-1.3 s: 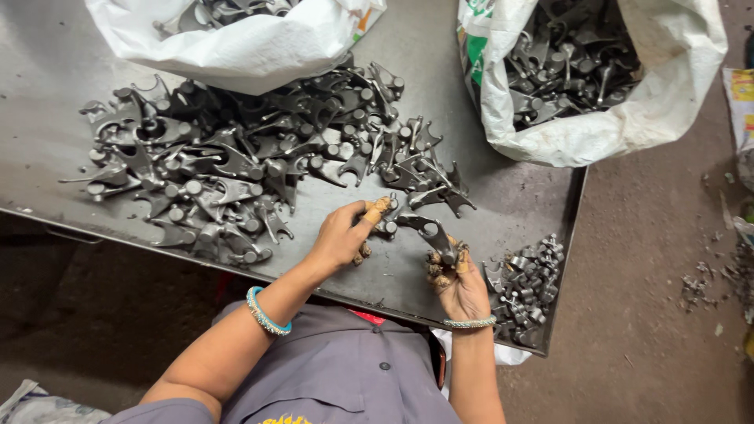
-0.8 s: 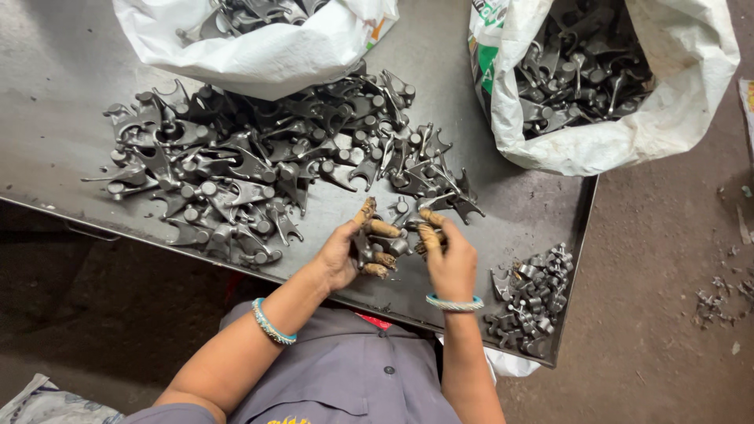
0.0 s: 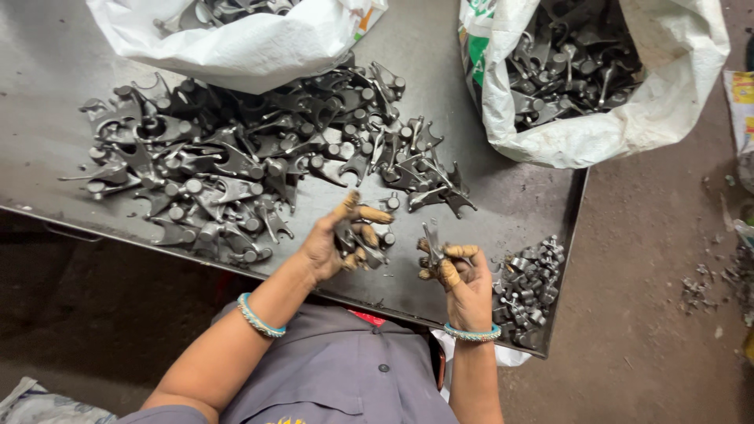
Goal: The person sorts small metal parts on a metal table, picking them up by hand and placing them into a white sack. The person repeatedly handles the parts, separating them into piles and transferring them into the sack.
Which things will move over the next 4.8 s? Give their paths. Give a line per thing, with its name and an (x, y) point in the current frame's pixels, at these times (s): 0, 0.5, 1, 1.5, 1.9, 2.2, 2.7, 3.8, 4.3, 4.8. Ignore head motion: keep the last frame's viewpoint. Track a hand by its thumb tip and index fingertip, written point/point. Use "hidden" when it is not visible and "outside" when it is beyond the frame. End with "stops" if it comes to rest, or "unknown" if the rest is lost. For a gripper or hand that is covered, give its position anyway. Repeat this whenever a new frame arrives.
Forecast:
bunch of gray metal shift forks: (359, 241) (351, 236) (368, 243) (356, 236) (400, 212) (615, 56) hidden hidden hidden hidden
gray metal shift fork: hidden hidden (414, 242) (400, 242) (453, 228) hidden hidden hidden hidden hidden
bunch of gray metal shift forks: hidden hidden hidden hidden hidden hidden hidden (377, 239) (353, 238) (388, 250)
gray metal shift fork: hidden hidden hidden hidden hidden hidden (425, 211) (442, 245) (415, 243) (429, 243)
left hand: (351, 188)/(390, 217) (344, 191)/(377, 218) (353, 223)/(390, 229) (321, 217)/(374, 221) (388, 162)/(421, 186) (596, 45)/(581, 11) (391, 186)/(413, 168) (383, 226)/(395, 226) (355, 203)/(369, 206) (390, 225)/(407, 221)
right hand: (445, 267)/(453, 256) (389, 221)/(378, 192) (431, 241)/(440, 231) (397, 264)/(418, 234) (464, 236)/(473, 227) (592, 125)/(633, 117) (409, 238)/(411, 226) (459, 244)/(458, 232) (417, 254)/(429, 238) (455, 254)/(445, 243)

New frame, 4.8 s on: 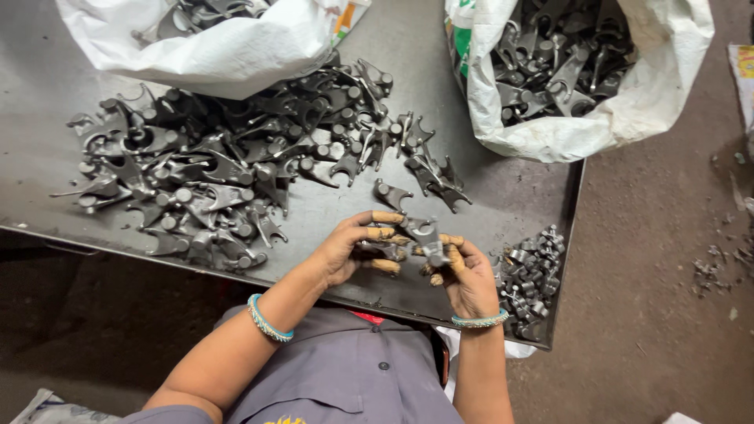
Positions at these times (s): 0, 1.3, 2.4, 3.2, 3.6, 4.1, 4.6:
bunch of gray metal shift forks: (383, 249) (336, 206) (344, 204) hidden hidden hidden hidden
gray metal shift fork: hidden (374, 240) (423, 232) hidden hidden hidden hidden
gray metal shift fork: hidden hidden (425, 174) (418, 158) (425, 184) (417, 261) (417, 255)
gray metal shift fork: hidden hidden hidden hidden (380, 145) (403, 216) (401, 217)
left hand: (383, 224)/(401, 219) (317, 168)/(354, 170) (321, 168)/(354, 166) (403, 129)/(406, 94) (361, 151)/(378, 126) (394, 227)/(403, 189) (399, 244)/(401, 244)
right hand: (452, 249)/(441, 239) (403, 192)/(419, 172) (433, 231)/(424, 227) (416, 179)/(420, 148) (422, 205)/(418, 181) (416, 268)/(422, 249) (434, 266)/(443, 237)

